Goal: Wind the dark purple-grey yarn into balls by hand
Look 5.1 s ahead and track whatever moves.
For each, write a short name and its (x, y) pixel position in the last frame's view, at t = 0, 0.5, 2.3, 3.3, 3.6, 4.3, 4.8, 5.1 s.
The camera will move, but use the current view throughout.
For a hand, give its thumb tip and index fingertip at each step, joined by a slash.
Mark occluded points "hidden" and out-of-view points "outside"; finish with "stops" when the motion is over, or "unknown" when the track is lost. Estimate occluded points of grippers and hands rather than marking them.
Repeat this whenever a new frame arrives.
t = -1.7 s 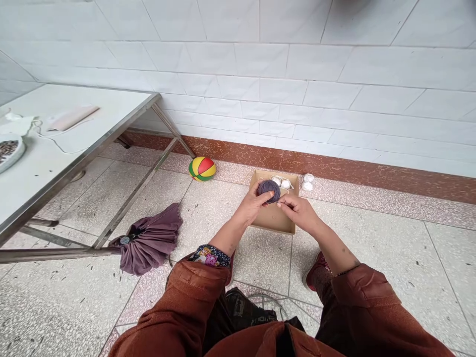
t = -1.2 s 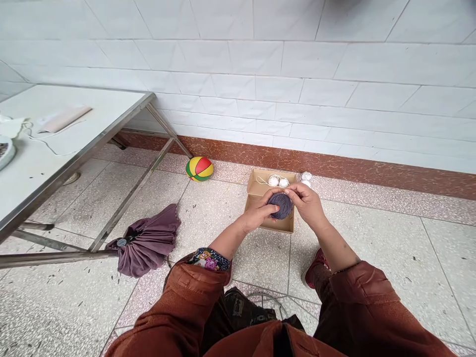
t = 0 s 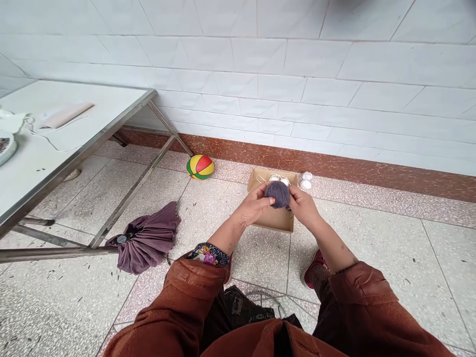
large dark purple-grey yarn ball: (277, 194) (269, 197) hidden (278, 204) (269, 187) (279, 203) (264, 189) (276, 204)
right hand: (282, 195)/(281, 198) (281, 196)/(280, 200) (275, 198)/(274, 201) (284, 190)/(284, 195) (278, 195)/(279, 201) (284, 189)/(284, 195) (270, 206)/(269, 209) (283, 189)/(282, 192)

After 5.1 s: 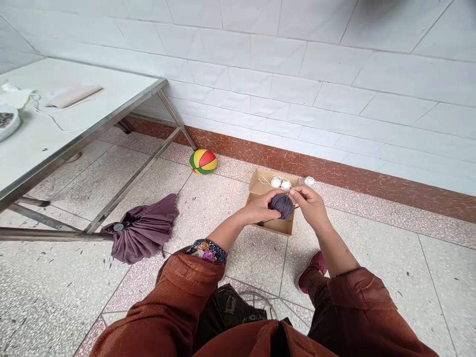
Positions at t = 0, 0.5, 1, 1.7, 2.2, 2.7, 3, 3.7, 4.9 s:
large dark purple-grey yarn ball: (281, 206) (275, 197) (267, 189) (283, 205) (271, 190) (284, 208) (275, 192) (286, 208) (268, 192)
left hand: (280, 216)/(288, 194) (273, 205)/(281, 185) (268, 195)/(270, 179) (280, 208)/(286, 188) (271, 195)/(272, 181) (282, 215)/(286, 188) (276, 199)/(277, 185) (282, 215)/(289, 190) (274, 200)/(273, 184)
right hand: (291, 192)/(289, 195) (286, 197)/(284, 201) (276, 205)/(276, 209) (289, 192)/(288, 195) (278, 203)/(277, 208) (289, 193)/(288, 197) (281, 200)/(278, 202) (289, 193)/(287, 198) (276, 208)/(276, 213)

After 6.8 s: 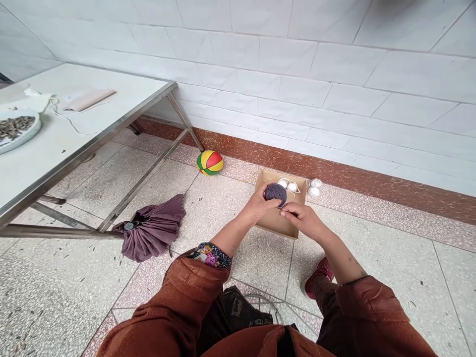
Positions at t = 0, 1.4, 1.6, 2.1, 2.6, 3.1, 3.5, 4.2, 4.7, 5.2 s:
large dark purple-grey yarn ball: (275, 195) (298, 219) (289, 199) (289, 207) (281, 192) (292, 209) (288, 199) (283, 199) (288, 202) (284, 198)
left hand: (282, 202)/(280, 185) (296, 227)/(303, 194) (291, 206)/(294, 187) (291, 214)/(291, 187) (285, 198)/(284, 184) (292, 218)/(297, 192) (288, 206)/(293, 187) (286, 203)/(287, 186) (291, 205)/(292, 193) (286, 202)/(285, 188)
right hand: (282, 212)/(281, 217) (299, 197)/(298, 201) (294, 201)/(293, 205) (300, 199)/(298, 203) (288, 208)/(288, 214) (300, 197)/(299, 201) (296, 201)/(293, 206) (301, 196)/(298, 200) (299, 203)/(297, 208) (297, 202)/(293, 207)

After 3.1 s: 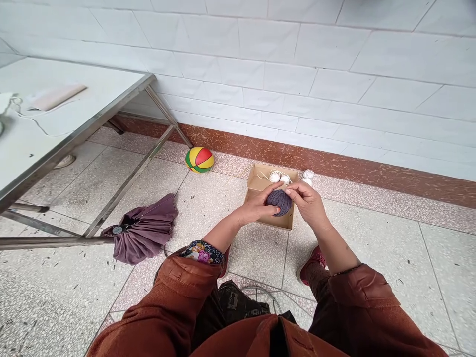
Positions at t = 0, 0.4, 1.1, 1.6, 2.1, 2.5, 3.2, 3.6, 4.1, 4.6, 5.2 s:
large dark purple-grey yarn ball: (279, 202) (274, 193) (271, 192) (276, 196) (271, 191) (279, 199) (267, 189) (266, 189) (274, 189) (271, 195) (270, 188)
left hand: (279, 211)/(285, 184) (274, 199)/(280, 180) (273, 196)/(275, 179) (278, 198)/(279, 186) (273, 195)/(273, 181) (286, 204)/(283, 190) (270, 193)/(272, 176) (272, 199)/(270, 180) (276, 195)/(278, 180) (275, 204)/(276, 187) (271, 192)/(273, 178)
right hand: (287, 190)/(286, 194) (284, 194)/(282, 199) (287, 189)/(285, 193) (285, 195)/(283, 200) (282, 195)/(279, 200) (287, 188)/(285, 191) (279, 193)/(277, 196) (280, 192)/(278, 197) (281, 195)/(278, 198) (286, 189)/(284, 192) (276, 199)/(273, 201)

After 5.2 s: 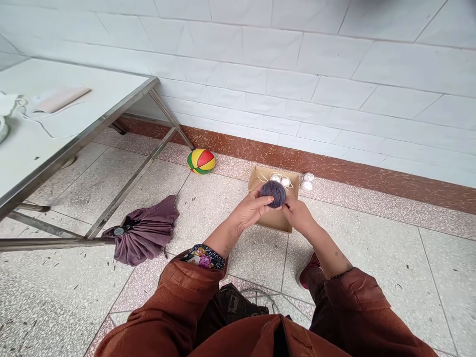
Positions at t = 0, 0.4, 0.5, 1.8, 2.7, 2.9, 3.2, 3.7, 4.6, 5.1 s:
large dark purple-grey yarn ball: (272, 194) (273, 201) (276, 204) (281, 208) (275, 203) (286, 212) (273, 193) (279, 207) (269, 194) (287, 210)
left hand: (274, 198)/(275, 184) (281, 204)/(277, 194) (282, 205)/(281, 196) (281, 214)/(282, 191) (278, 213)/(279, 192) (284, 221)/(289, 194) (278, 201)/(276, 185) (280, 210)/(283, 195) (276, 201)/(270, 184) (282, 215)/(292, 192)
right hand: (278, 204)/(274, 205) (282, 198)/(281, 203) (286, 194)/(285, 200) (290, 194)/(289, 199) (286, 198)/(285, 201) (289, 193)/(288, 197) (278, 205)/(275, 208) (287, 195)/(286, 199) (279, 207)/(279, 212) (291, 193)/(290, 196)

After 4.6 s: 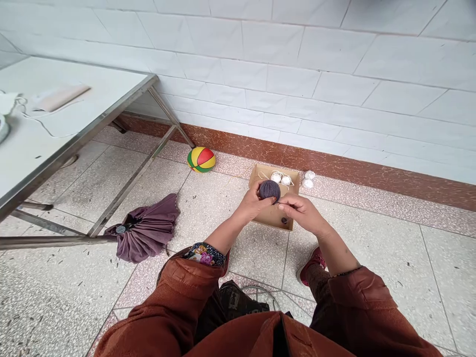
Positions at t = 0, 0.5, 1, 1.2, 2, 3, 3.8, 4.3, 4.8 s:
large dark purple-grey yarn ball: (269, 191) (287, 208) (263, 187) (267, 190) (275, 197) (284, 205) (283, 207) (269, 189) (283, 211)
left hand: (276, 199)/(270, 182) (282, 213)/(292, 190) (270, 188)/(265, 181) (276, 194)/(268, 183) (270, 198)/(280, 191) (284, 214)/(288, 190) (283, 214)/(287, 190) (269, 191)/(270, 180) (285, 218)/(286, 191)
right hand: (279, 205)/(279, 210) (291, 190)/(290, 194) (276, 204)/(275, 208) (279, 205)/(276, 207) (283, 196)/(279, 199) (288, 195)/(286, 200) (289, 193)/(289, 198) (278, 205)/(276, 209) (288, 194)/(287, 199)

